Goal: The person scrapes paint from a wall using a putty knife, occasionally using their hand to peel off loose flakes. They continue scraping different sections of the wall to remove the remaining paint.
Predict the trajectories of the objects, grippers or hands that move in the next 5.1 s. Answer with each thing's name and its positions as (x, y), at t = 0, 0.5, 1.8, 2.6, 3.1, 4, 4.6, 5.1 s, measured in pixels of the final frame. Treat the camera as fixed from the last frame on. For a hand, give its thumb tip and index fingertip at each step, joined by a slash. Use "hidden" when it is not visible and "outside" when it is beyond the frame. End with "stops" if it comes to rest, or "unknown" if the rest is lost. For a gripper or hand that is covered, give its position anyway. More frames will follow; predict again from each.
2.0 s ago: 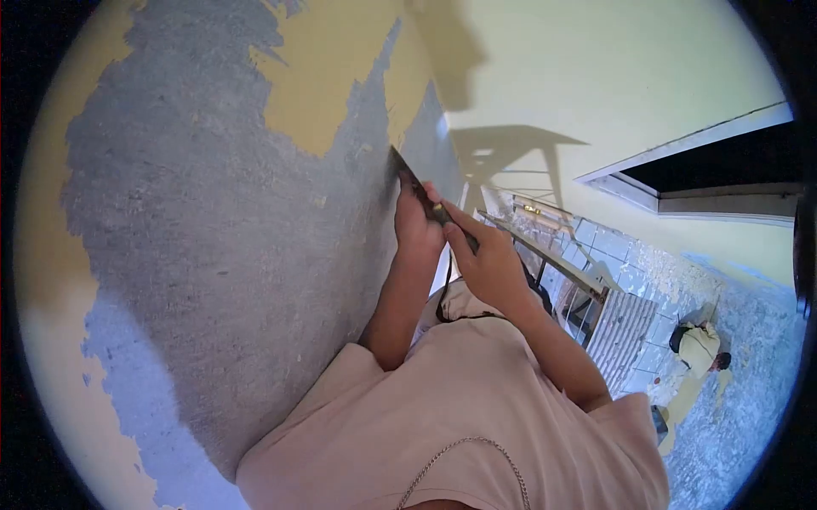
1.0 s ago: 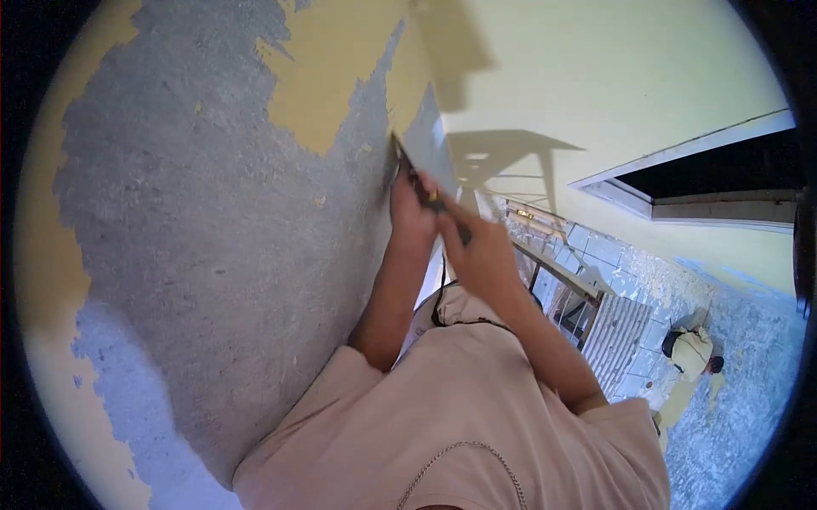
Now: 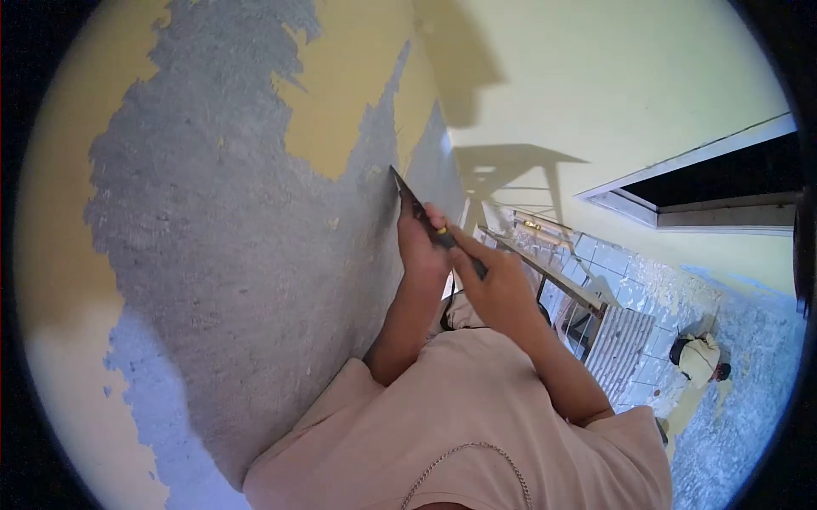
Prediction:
putty knife with dark handle: (434, 228) (440, 195) (440, 171) (437, 238) (443, 210) (442, 197) (443, 213) (439, 190)
left hand: (407, 177)/(422, 184) (414, 164)/(427, 170) (411, 137)/(430, 142) (409, 201)/(424, 209) (412, 183)/(427, 188) (414, 163)/(427, 165) stops
right hand: (461, 254)/(456, 226) (463, 224)/(461, 197) (465, 196)/(466, 171) (459, 256)/(458, 232) (461, 232)/(459, 211) (461, 217)/(459, 194) (459, 227)/(458, 204) (455, 218)/(453, 192)

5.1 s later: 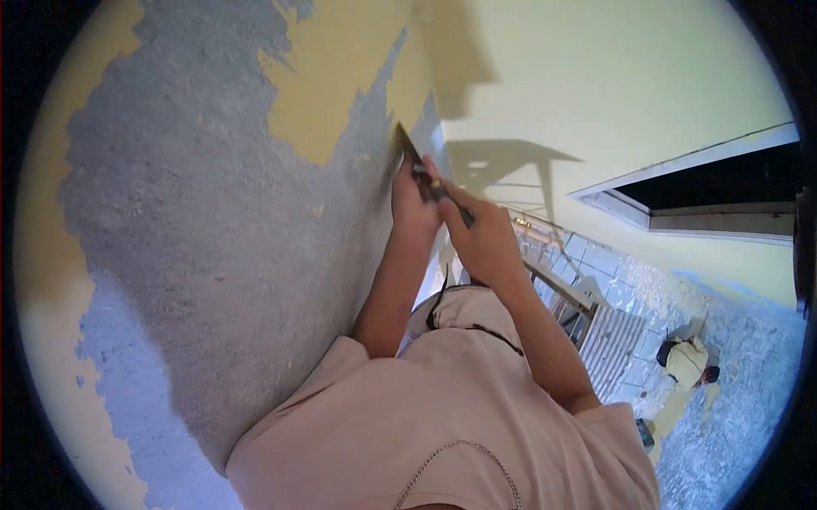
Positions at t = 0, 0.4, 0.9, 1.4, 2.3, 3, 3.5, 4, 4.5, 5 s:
putty knife with dark handle: (430, 182) (428, 221) (432, 181) (425, 193) (431, 199) (445, 184) (428, 206) (442, 161) (451, 198) (532, 127)
left hand: (403, 156)/(419, 155) (403, 173)/(418, 178) (410, 160)/(419, 163) (402, 152)/(413, 162) (409, 164)/(425, 170) (408, 158)/(425, 166) (402, 160)/(416, 170) (413, 146)/(431, 146) (421, 176)/(433, 175) (448, 165)/(459, 170)
right hand: (446, 211)/(445, 184) (448, 242)/(447, 213) (450, 221)/(449, 193) (447, 221)/(447, 191) (453, 219)/(448, 198) (464, 205)/(459, 183) (449, 218)/(448, 193) (458, 183)/(455, 165) (469, 228)/(467, 195) (536, 108)/(537, 120)

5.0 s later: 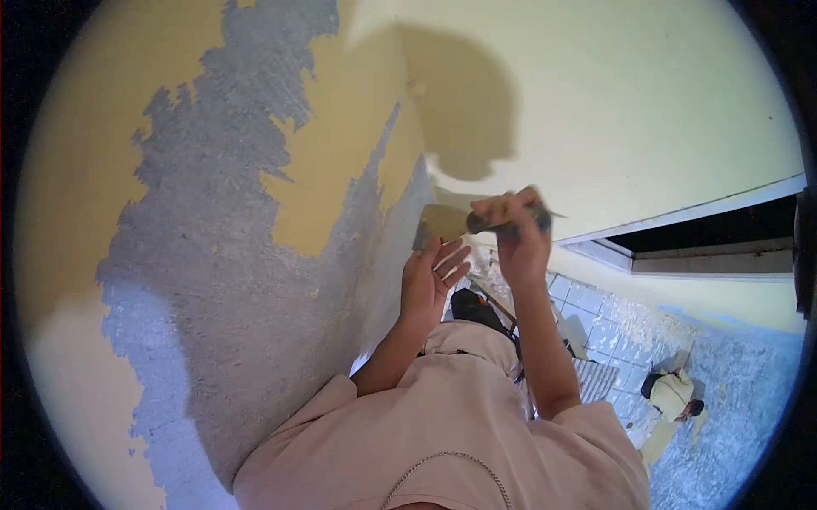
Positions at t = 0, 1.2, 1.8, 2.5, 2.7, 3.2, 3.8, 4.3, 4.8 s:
putty knife with dark handle: (511, 218) (412, 204) (418, 188) (436, 229) (435, 204) (430, 207) (430, 236) (427, 233) (417, 216)
left hand: (432, 240)/(442, 244) (372, 280)/(385, 290) (381, 279)/(393, 285) (376, 277)/(390, 287) (377, 275)/(391, 286) (378, 278)/(391, 287) (378, 275)/(391, 287) (375, 278)/(390, 291) (378, 281)/(388, 293)
right hand: (516, 200)/(516, 210) (449, 249)/(462, 258) (457, 223)/(466, 233) (457, 263)/(469, 267) (443, 248)/(460, 249) (465, 269)/(474, 261) (442, 280)/(451, 274) (432, 278)/(445, 274) (412, 268)/(428, 270)

